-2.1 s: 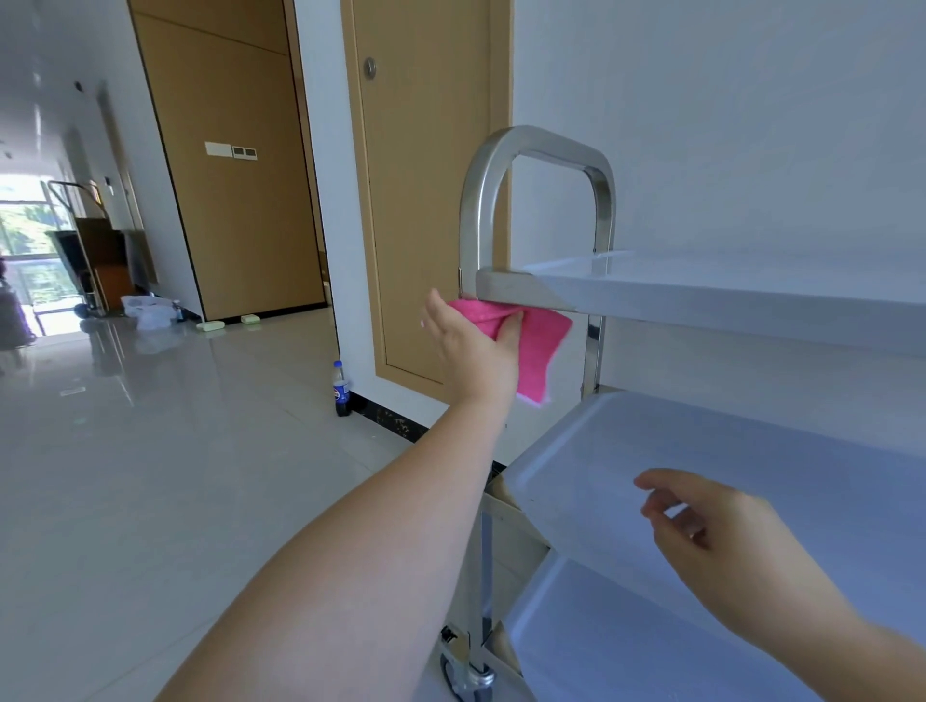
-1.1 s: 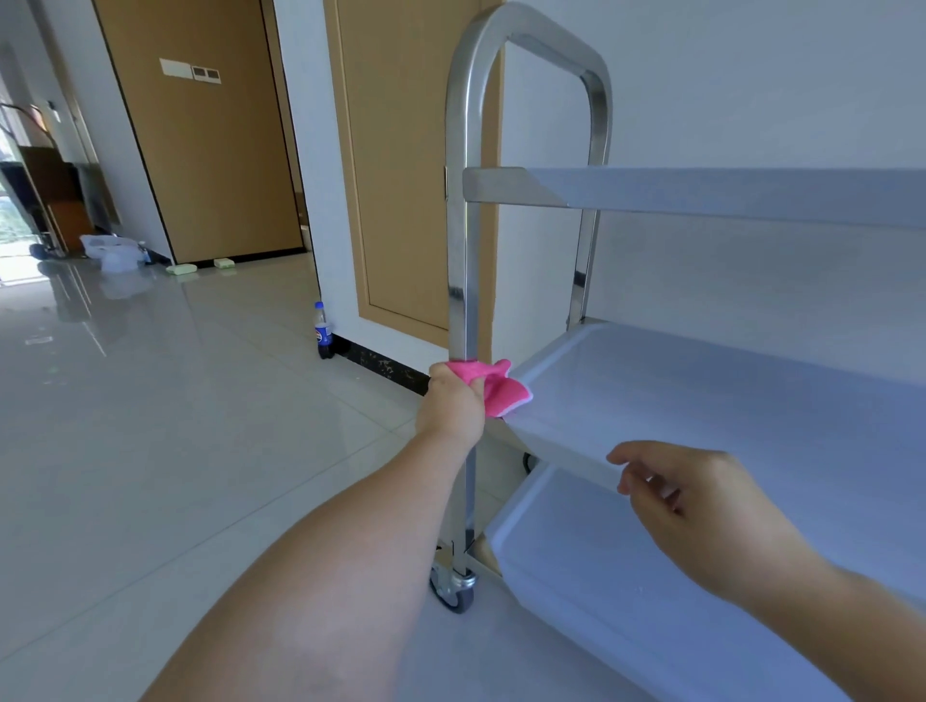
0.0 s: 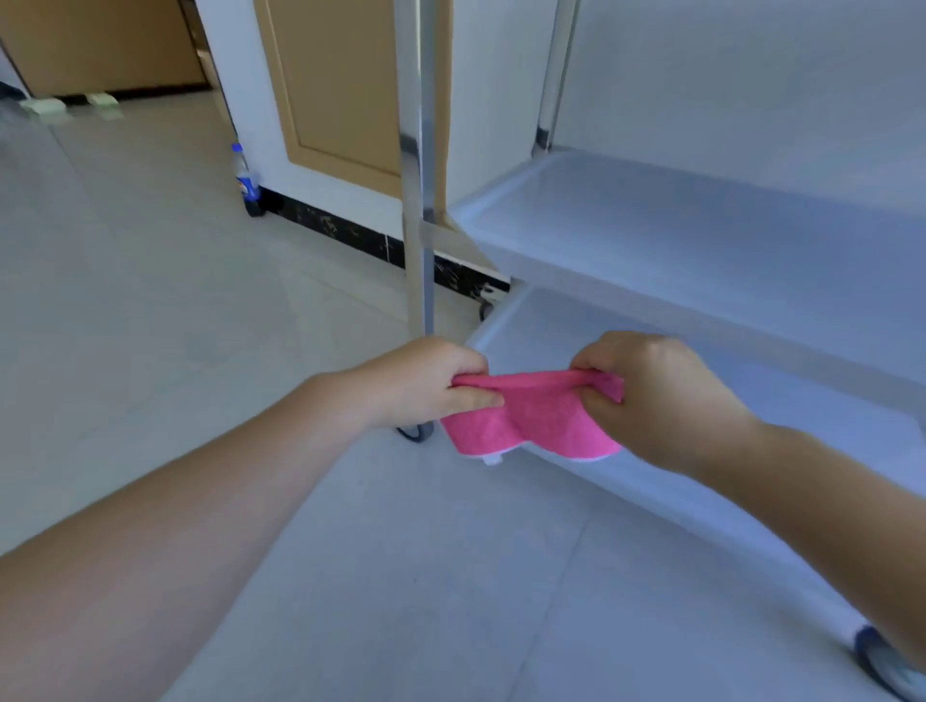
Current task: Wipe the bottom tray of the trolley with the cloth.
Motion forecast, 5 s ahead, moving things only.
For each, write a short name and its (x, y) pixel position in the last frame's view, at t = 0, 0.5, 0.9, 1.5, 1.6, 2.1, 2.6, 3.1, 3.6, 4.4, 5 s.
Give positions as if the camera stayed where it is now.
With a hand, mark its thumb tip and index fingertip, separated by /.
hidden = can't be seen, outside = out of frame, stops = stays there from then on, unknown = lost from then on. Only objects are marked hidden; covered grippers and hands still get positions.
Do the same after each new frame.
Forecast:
pink cloth: (532, 412) (810, 466) (850, 560) (850, 552) (866, 561) (913, 581) (915, 497) (906, 456) (903, 434) (812, 532) (804, 472)
left hand: (504, 395)/(469, 402) (734, 427)/(740, 422) (757, 516)/(758, 506) (735, 503)/(723, 474) (731, 501)/(722, 476) (717, 484)/(722, 463) (723, 486)/(723, 469) (686, 471)/(679, 452) (681, 469)/(680, 449) (684, 465)/(686, 442) (648, 449)/(645, 421)
right hand: (592, 386)/(570, 378) (891, 465)/(875, 466) (900, 602)/(882, 587) (833, 582)/(799, 525) (847, 588)/(813, 531) (892, 585)/(858, 534) (883, 479)/(884, 452) (878, 438)/(877, 416) (876, 423)/(877, 400) (787, 530)/(759, 488) (784, 463)/(771, 432)

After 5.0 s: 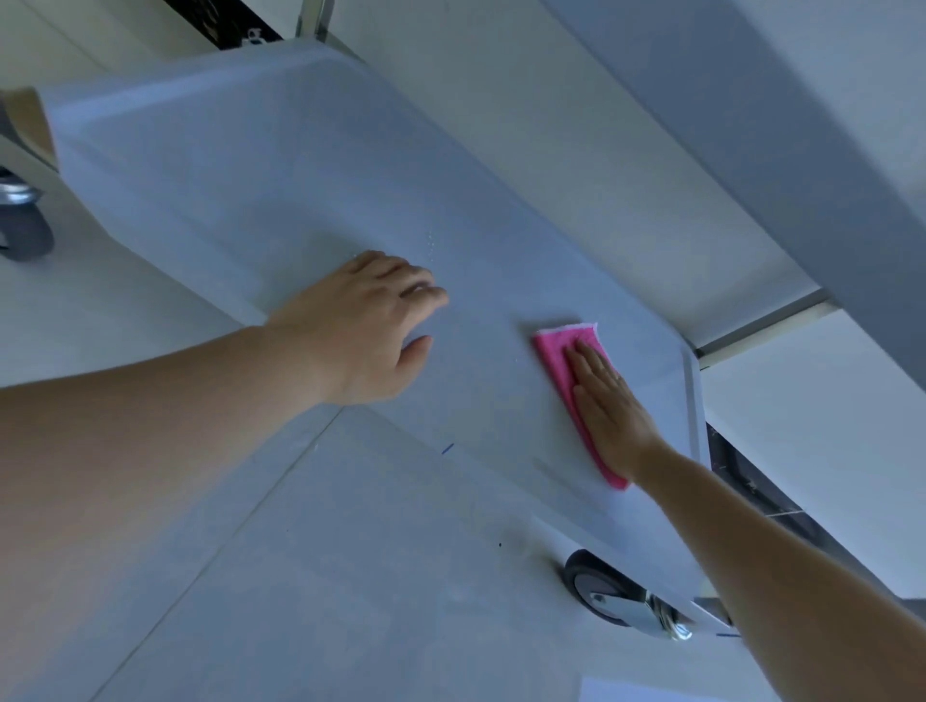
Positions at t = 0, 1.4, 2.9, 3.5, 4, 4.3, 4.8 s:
pink cloth: (590, 397) (499, 387) (535, 253) (433, 290) (396, 336) (383, 329) (401, 236)
left hand: (422, 337)/(431, 297) (408, 316)/(406, 290) (310, 227)/(315, 197) (302, 221)/(310, 193) (225, 191)/(247, 170) (155, 180)/(177, 163) (167, 181)/(211, 151)
right hand: (575, 384)/(573, 345) (468, 387)/(466, 328) (521, 242)/(529, 222) (408, 284)/(403, 233) (365, 339)/(355, 282) (353, 329)/(343, 268) (380, 226)/(371, 182)

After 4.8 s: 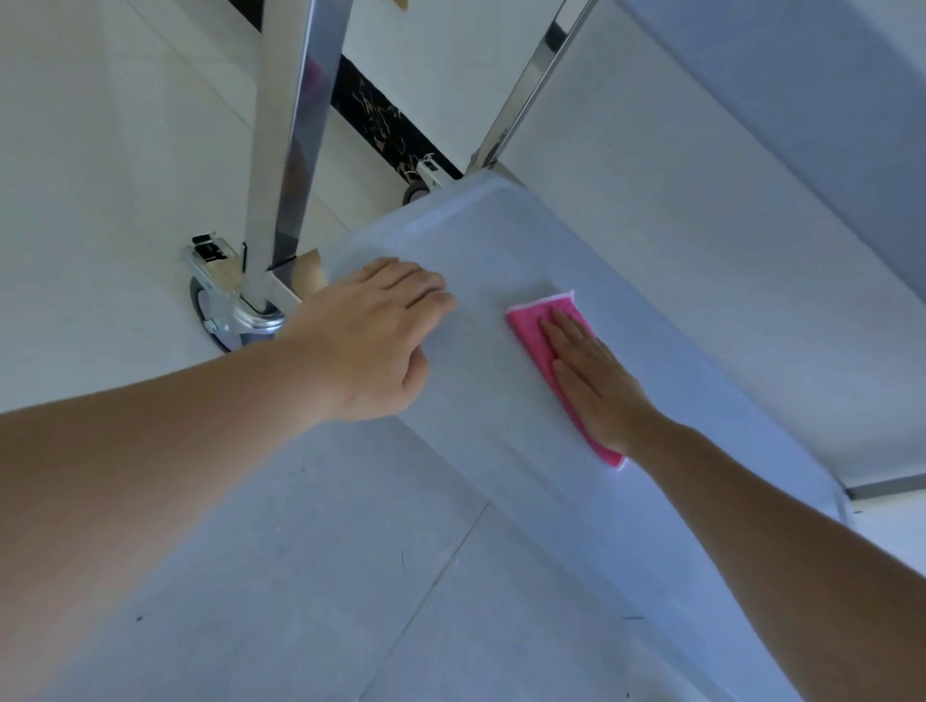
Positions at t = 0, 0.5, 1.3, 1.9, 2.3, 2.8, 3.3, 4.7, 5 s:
pink cloth: (573, 369) (607, 304) (490, 390) (472, 384) (518, 288) (522, 223) (449, 230) (318, 290) (399, 357)
left hand: (414, 338)/(435, 299) (412, 338)/(431, 290) (446, 321)/(432, 280) (341, 348)/(365, 305) (351, 347)/(377, 330) (361, 355)/(388, 329) (364, 363)/(383, 328) (191, 490)/(181, 494) (245, 533)/(229, 537)
right hand: (554, 359)/(548, 315) (593, 289)/(597, 269) (449, 382)/(443, 323) (446, 372)/(437, 313) (502, 271)/(500, 237) (510, 199)/(513, 181) (431, 216)/(431, 180) (267, 344)/(219, 273) (364, 419)/(317, 351)

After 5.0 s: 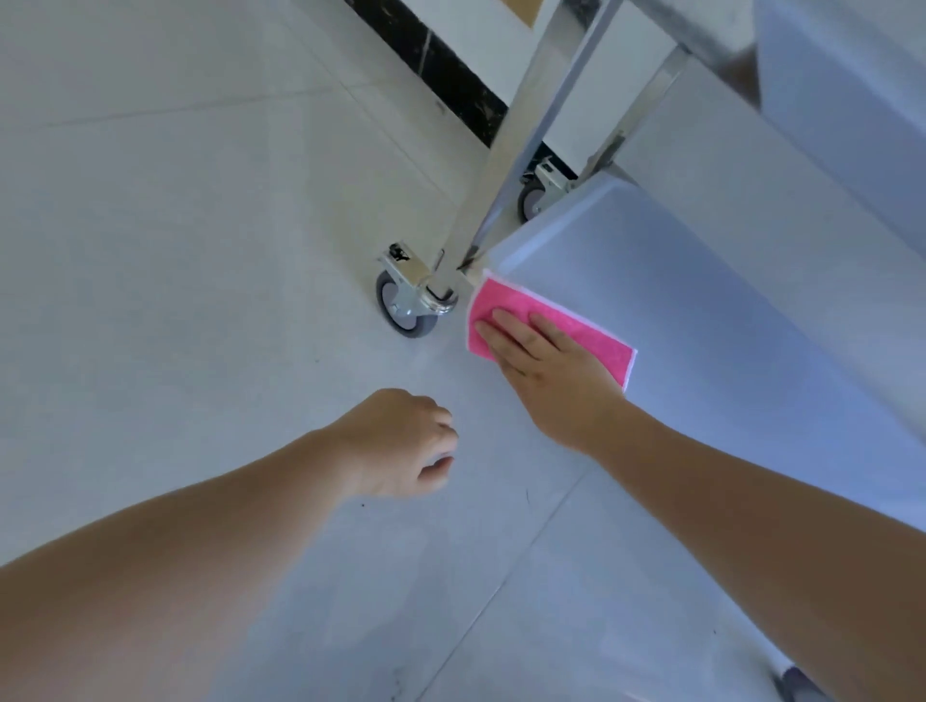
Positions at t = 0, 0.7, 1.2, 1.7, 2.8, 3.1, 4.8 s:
pink cloth: (548, 337) (669, 456) (781, 572) (845, 634) outside outside outside
left hand: (454, 450)/(436, 454) (555, 568)/(524, 571) (694, 697)/(653, 688) outside outside outside outside
right hand: (521, 382)/(487, 331) (640, 493)/(605, 440) (766, 609)/(727, 554) (825, 670)/(786, 615) outside outside outside

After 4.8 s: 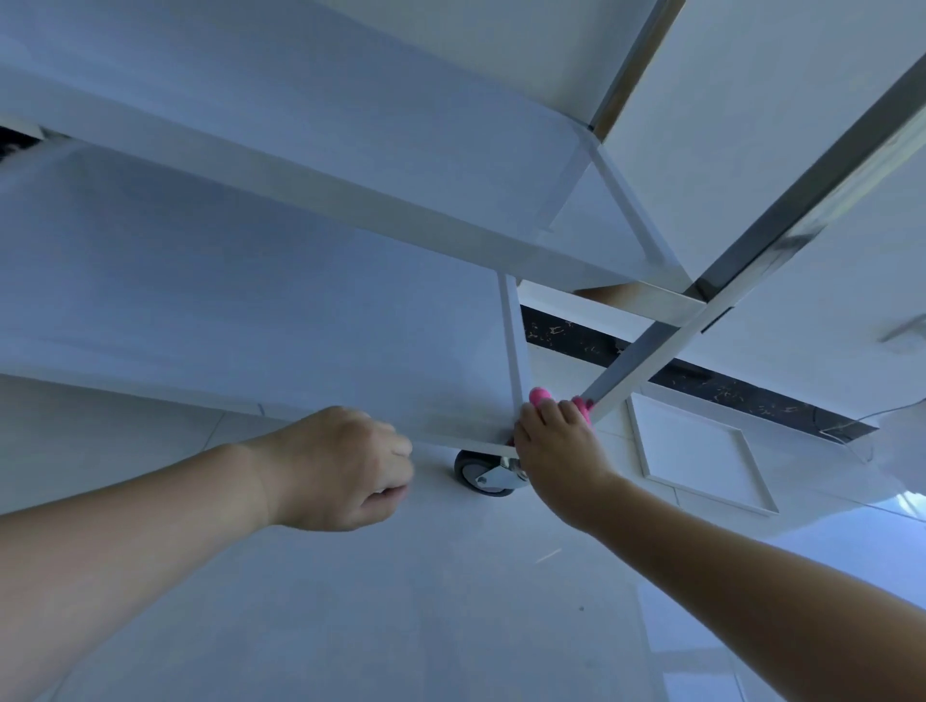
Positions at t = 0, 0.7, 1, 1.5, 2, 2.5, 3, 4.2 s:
pink cloth: (557, 405) (9, 447) outside outside outside outside outside hidden
left hand: (401, 480)/(371, 484) outside outside outside outside outside outside unknown
right hand: (543, 452)/(538, 425) (125, 423)/(79, 388) outside outside outside outside outside unknown

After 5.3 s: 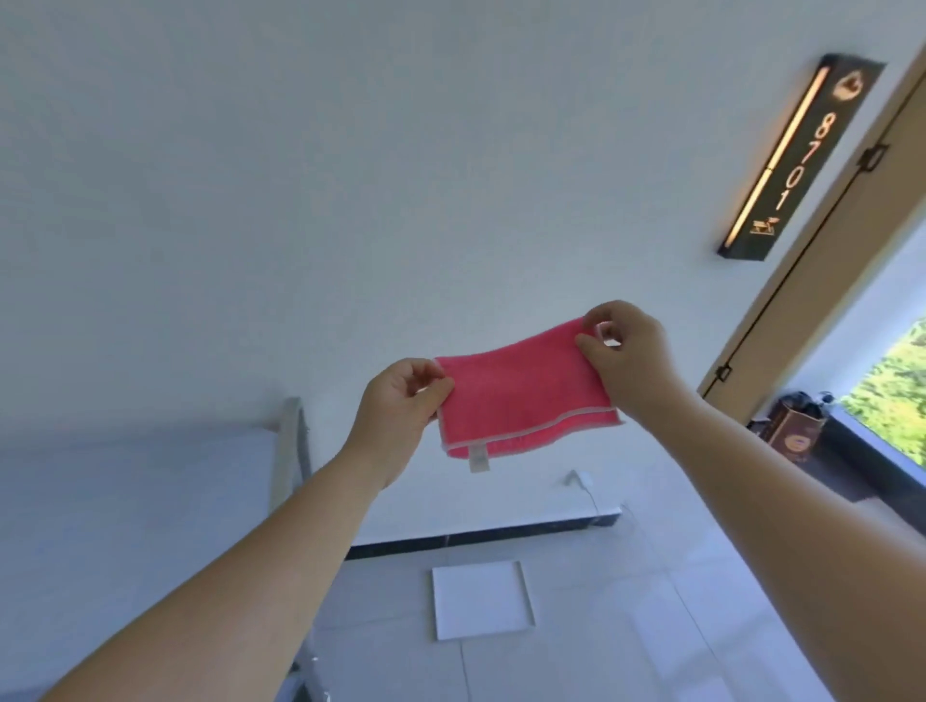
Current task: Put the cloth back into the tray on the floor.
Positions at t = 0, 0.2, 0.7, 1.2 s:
pink cloth: (524, 388) (562, 404) (513, 487) (484, 591)
left hand: (445, 387)/(449, 383) (510, 399)/(521, 372) (482, 497)/(477, 463) (462, 604)/(457, 574)
right hand: (582, 337)/(580, 326) (609, 378)/(596, 349) (548, 488)/(538, 459) (509, 589)/(501, 568)

